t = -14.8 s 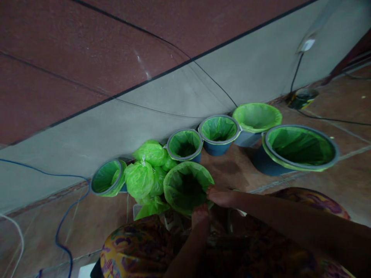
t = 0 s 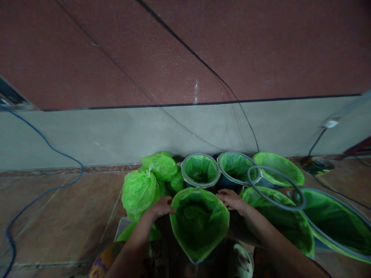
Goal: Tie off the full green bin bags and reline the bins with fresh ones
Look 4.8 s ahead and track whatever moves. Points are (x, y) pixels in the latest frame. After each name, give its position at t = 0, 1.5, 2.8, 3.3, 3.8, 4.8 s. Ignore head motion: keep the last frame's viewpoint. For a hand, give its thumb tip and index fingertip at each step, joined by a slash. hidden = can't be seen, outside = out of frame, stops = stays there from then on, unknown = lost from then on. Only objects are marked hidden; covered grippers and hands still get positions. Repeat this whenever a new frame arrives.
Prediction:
green drawstring bin bag: (199, 222) (200, 228) (198, 222) (196, 217) (193, 215) (198, 224)
left hand: (175, 212)/(177, 207) (169, 206)/(171, 207) (171, 205)/(172, 206) (169, 210)/(165, 207) (161, 203)/(160, 209) (208, 196)/(209, 199)
right hand: (215, 197)/(216, 196) (215, 216)/(211, 213) (214, 200)/(212, 201) (218, 207)/(222, 209) (222, 206)/(221, 208) (201, 186)/(197, 186)

